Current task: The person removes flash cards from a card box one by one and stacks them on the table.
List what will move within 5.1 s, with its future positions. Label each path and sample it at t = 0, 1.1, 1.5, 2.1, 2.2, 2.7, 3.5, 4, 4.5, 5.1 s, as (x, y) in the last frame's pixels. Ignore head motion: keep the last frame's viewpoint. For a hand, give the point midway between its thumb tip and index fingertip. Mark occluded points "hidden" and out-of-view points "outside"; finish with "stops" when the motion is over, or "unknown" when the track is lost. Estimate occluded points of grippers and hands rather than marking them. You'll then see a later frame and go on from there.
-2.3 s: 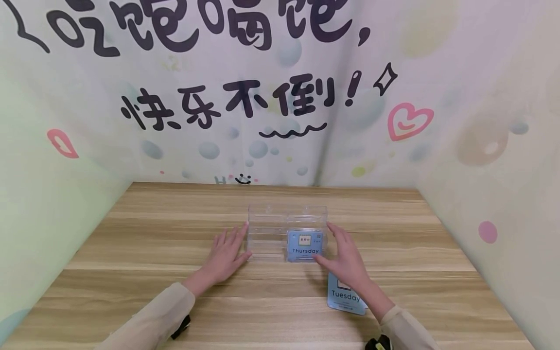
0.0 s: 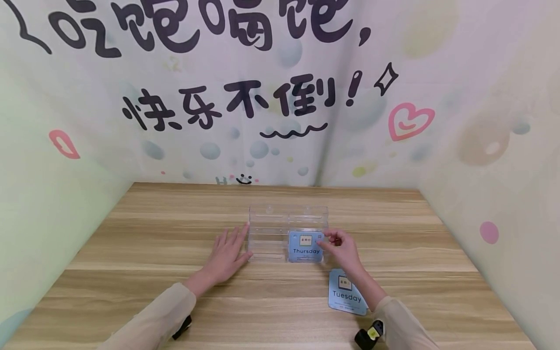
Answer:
blue Thursday flash card: (306, 247) (309, 247) (312, 243) (316, 243) (317, 243) (320, 246) (328, 253) (331, 256) (335, 261) (340, 269)
right hand: (319, 238) (324, 234) (328, 231) (330, 230) (330, 230) (333, 233) (341, 238) (345, 241) (348, 247) (353, 252)

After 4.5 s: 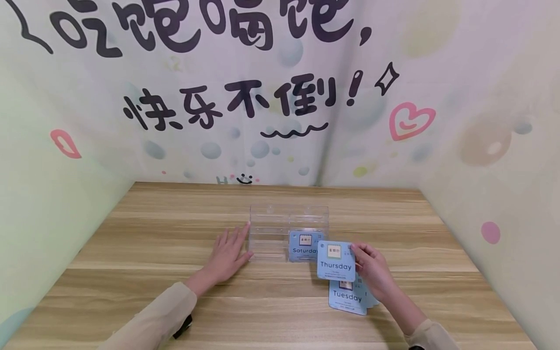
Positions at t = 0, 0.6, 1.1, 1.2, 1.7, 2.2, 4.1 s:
blue Thursday flash card: (336, 261) (341, 268) (345, 276) (346, 278) (347, 281) (347, 284) (348, 287)
right hand: (349, 246) (353, 252) (356, 259) (357, 260) (357, 264) (358, 268) (365, 271)

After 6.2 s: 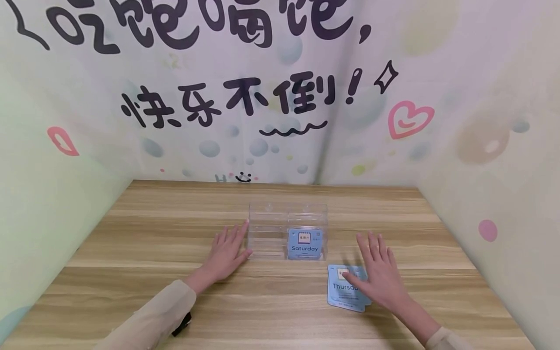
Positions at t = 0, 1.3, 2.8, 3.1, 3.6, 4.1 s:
right hand: (349, 254) (334, 249) unknown

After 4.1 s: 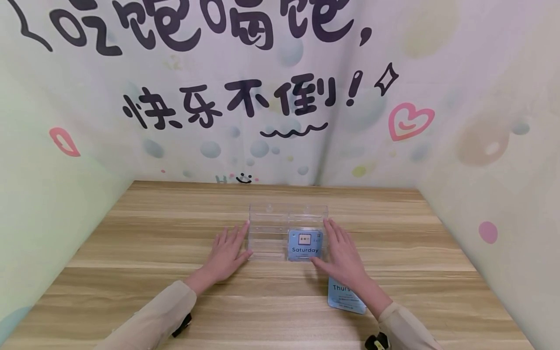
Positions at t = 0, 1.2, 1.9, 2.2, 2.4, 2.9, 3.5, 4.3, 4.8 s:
blue Saturday flash card: (305, 245) (305, 245) (305, 245) (305, 245) (305, 246) (305, 245) (308, 244) (317, 241) (322, 242)
right hand: (317, 239) (319, 236) (318, 238) (317, 237) (318, 236) (319, 236) (321, 232) (326, 226) (331, 224)

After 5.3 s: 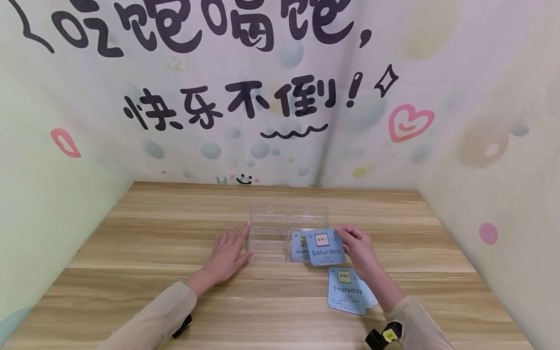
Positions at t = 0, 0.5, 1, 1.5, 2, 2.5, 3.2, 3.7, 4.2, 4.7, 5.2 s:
blue Saturday flash card: (326, 247) (328, 253) (334, 262) (340, 271) (348, 276) (349, 279) (352, 284) stops
right hand: (335, 229) (337, 233) (342, 240) (349, 248) (357, 254) (359, 257) (361, 262) (360, 266) stops

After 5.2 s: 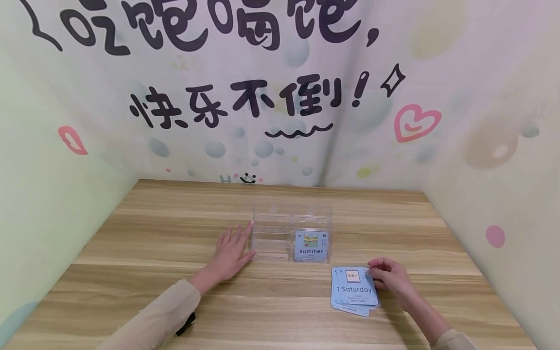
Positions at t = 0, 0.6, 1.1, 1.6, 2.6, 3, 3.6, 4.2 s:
right hand: (367, 268) (371, 265) (372, 254) (366, 254) (356, 255) (354, 255) (349, 254) (345, 253)

